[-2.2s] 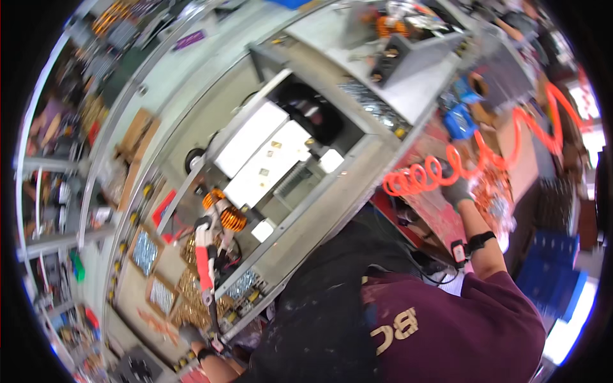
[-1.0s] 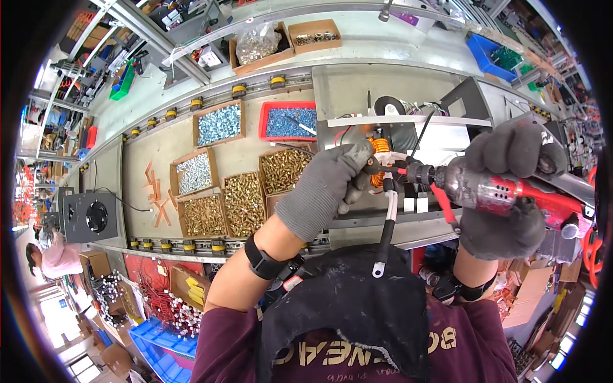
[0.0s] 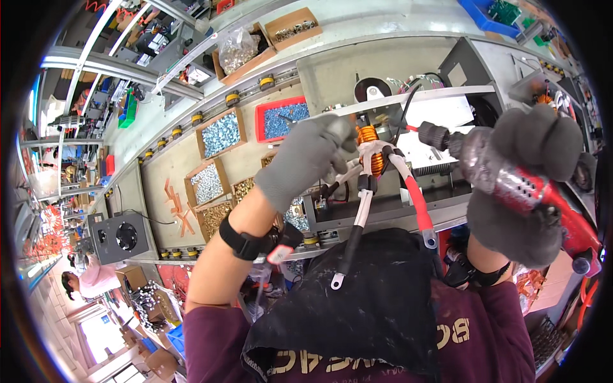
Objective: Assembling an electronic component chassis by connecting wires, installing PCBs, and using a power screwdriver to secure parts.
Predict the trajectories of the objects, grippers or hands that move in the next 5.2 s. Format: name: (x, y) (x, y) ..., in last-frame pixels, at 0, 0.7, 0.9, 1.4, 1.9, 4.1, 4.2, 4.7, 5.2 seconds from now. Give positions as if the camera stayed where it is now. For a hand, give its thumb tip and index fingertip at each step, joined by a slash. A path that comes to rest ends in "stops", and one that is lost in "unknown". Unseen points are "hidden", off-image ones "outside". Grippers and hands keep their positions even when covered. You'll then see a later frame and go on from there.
red pneumatic screwdriver: (517, 187) (543, 196) (543, 188) (498, 146) (480, 142) (310, 284) (283, 297) (205, 368) outside
brass screw: hidden (449, 123) (463, 126) (434, 145) hidden hidden hidden hidden hidden
brass screw: hidden hidden hidden hidden hidden hidden hidden (247, 301) (216, 358)
left hand: (354, 126)/(358, 142) (327, 171)/(323, 170) (354, 189)/(352, 187) (361, 191)/(367, 180) (377, 184)/(378, 182) (232, 224)/(231, 222) (229, 224)/(228, 223) (235, 302)/(247, 298) (211, 359)/(213, 356)
right hand: (548, 240)/(550, 166) (557, 251)/(563, 192) (555, 231)/(559, 179) (467, 143)/(476, 111) (437, 140)/(445, 120) (287, 331)/(275, 223) (267, 339)/(251, 255) (212, 373)/(188, 361) outside

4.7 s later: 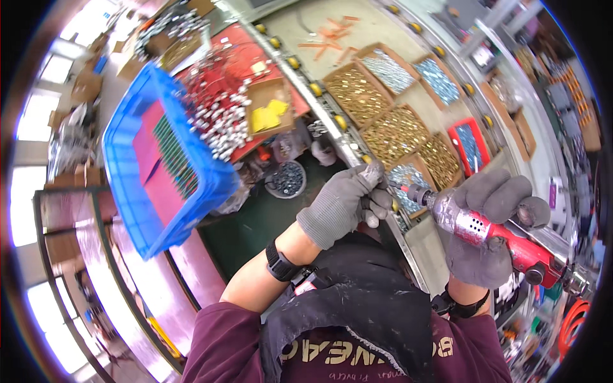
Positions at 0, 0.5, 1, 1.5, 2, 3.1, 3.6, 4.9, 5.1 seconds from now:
red pneumatic screwdriver: (496, 236) (145, 203) (193, 109) (143, 105) (303, 120) hidden hidden hidden hidden
green circuit board panel: hidden (164, 119) (164, 119) (165, 119) (157, 114) (158, 159) (121, 182) (154, 178) (157, 179)
brass screw: (387, 185) (206, 154) (148, 150) (175, 114) (271, 151) hidden hidden hidden hidden
left hand: (375, 167)/(386, 181) (195, 146)/(208, 148) (137, 159)/(155, 150) (151, 135)/(155, 133) (146, 123)/(147, 120) (132, 169)/(148, 169) (102, 194)/(111, 180) (147, 180)/(144, 172) (149, 182)/(148, 174)
right hand: (491, 252)/(523, 209) (142, 234)/(137, 191) (144, 92)/(190, 32) (117, 112)/(139, 87) (293, 94)/(327, 71) (374, 157)/(385, 142) (111, 186)/(117, 176) (138, 171)/(142, 167) (141, 173)/(146, 168)

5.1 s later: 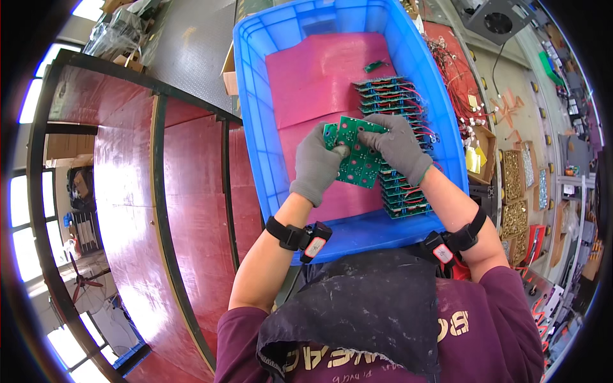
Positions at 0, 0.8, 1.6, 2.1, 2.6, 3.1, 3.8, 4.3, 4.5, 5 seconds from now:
green circuit board panel: (355, 150) (357, 157) (344, 150) (341, 148) (337, 136) (348, 150) (348, 156) (357, 178) (357, 178) hidden
left hand: (347, 150)/(340, 134) (357, 149)/(356, 136) (345, 143)/(334, 134) (341, 139)/(330, 135) (332, 134)/(327, 134) (340, 147)/(330, 136) (355, 164)/(354, 165) (323, 158)/(313, 155) (320, 159)/(314, 160) (347, 177)/(340, 173)
right hand: (359, 137)/(361, 131) (355, 141)/(355, 129) (356, 127)/(357, 124) (351, 123)/(351, 123) (346, 121)/(350, 120) (349, 132)/(350, 127) (352, 143)/(351, 138) (327, 138)/(322, 128) (330, 152)/(323, 139) (358, 169)/(354, 168)

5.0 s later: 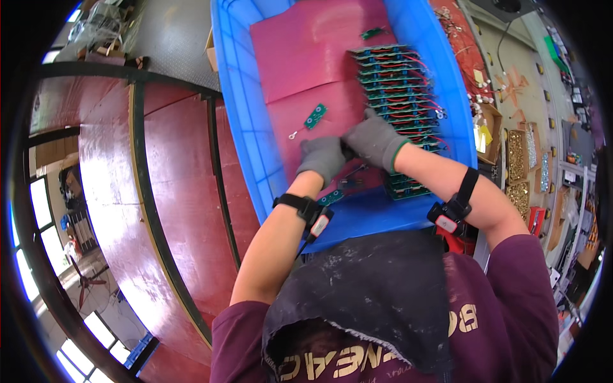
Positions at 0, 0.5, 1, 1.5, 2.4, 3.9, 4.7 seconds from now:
green circuit board panel: (377, 50) (372, 53) (370, 50) (340, 107) (350, 144) (355, 123) (366, 139)
left hand: (345, 155)/(337, 150) (327, 137)/(317, 129) (347, 101)/(347, 101) (302, 90)/(318, 90) (351, 125)/(342, 111) (351, 109)/(342, 95) (351, 143)/(342, 126)
right hand: (357, 146)/(353, 145) (362, 53)/(365, 46) (351, 53)/(357, 49) (378, 135)/(364, 130) (357, 119)/(360, 112) (355, 101)/(364, 101) (358, 118)/(352, 103)

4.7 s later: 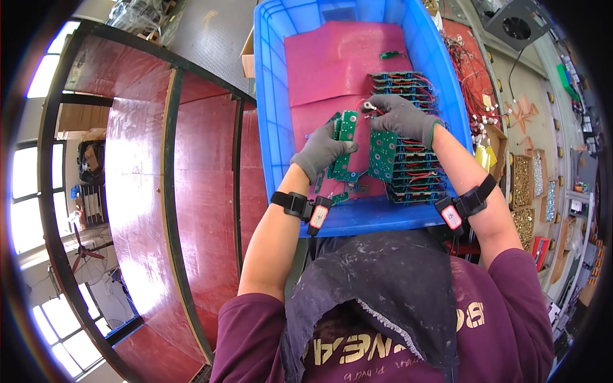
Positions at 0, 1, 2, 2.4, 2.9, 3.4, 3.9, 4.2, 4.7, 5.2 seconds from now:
green circuit board panel: (375, 148) (364, 164) (360, 145) (361, 117) (355, 135) (336, 130) hidden hidden hidden hidden
left hand: (360, 145)/(354, 131) (344, 147)/(346, 131) (356, 145)/(354, 142) (341, 145)/(339, 138) (356, 148)/(357, 145) (338, 140)/(340, 139) (366, 163)/(346, 140) (347, 163)/(349, 142) (346, 158)/(338, 149) (341, 153)/(328, 140)
right hand: (367, 124)/(364, 111) (355, 136)/(359, 124) (365, 130)/(369, 132) (362, 115)/(363, 110) (356, 130)/(354, 128) (356, 142)/(355, 121) (380, 127)/(380, 118) (368, 144)/(369, 130) (352, 156)/(354, 151) (378, 74)/(377, 71)

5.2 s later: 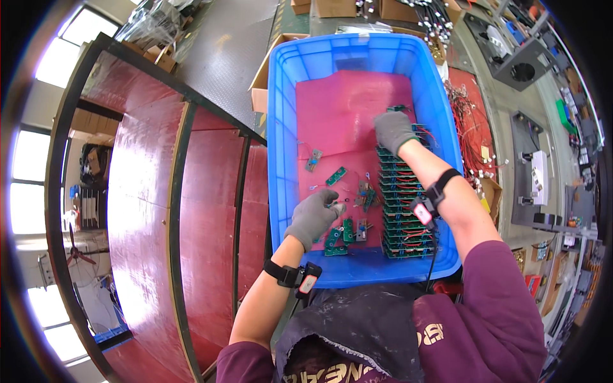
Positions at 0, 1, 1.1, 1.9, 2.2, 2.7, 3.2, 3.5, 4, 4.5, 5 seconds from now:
green circuit board panel: (393, 129) (401, 140) (402, 139) (392, 164) (378, 187) (374, 186) (373, 187) (348, 191) (354, 198) (350, 202) (345, 204)
left hand: (343, 209)/(331, 194) (391, 131)/(388, 115) (390, 131)/(388, 118) (379, 145)/(372, 133) (378, 164)/(366, 158) (368, 168)/(360, 165) (362, 166)/(360, 168) (341, 172)/(339, 174) (351, 183)/(344, 168) (346, 163)/(343, 159) (352, 156)/(350, 141)
right hand: (384, 130)/(383, 126) (416, 131)/(422, 119) (415, 132)/(420, 121) (390, 133)/(401, 123) (378, 158)/(382, 146) (381, 164)/(381, 157) (385, 160)/(382, 156) (380, 169)/(376, 158) (364, 180)/(365, 171) (357, 164)/(363, 162) (354, 146)/(357, 138)

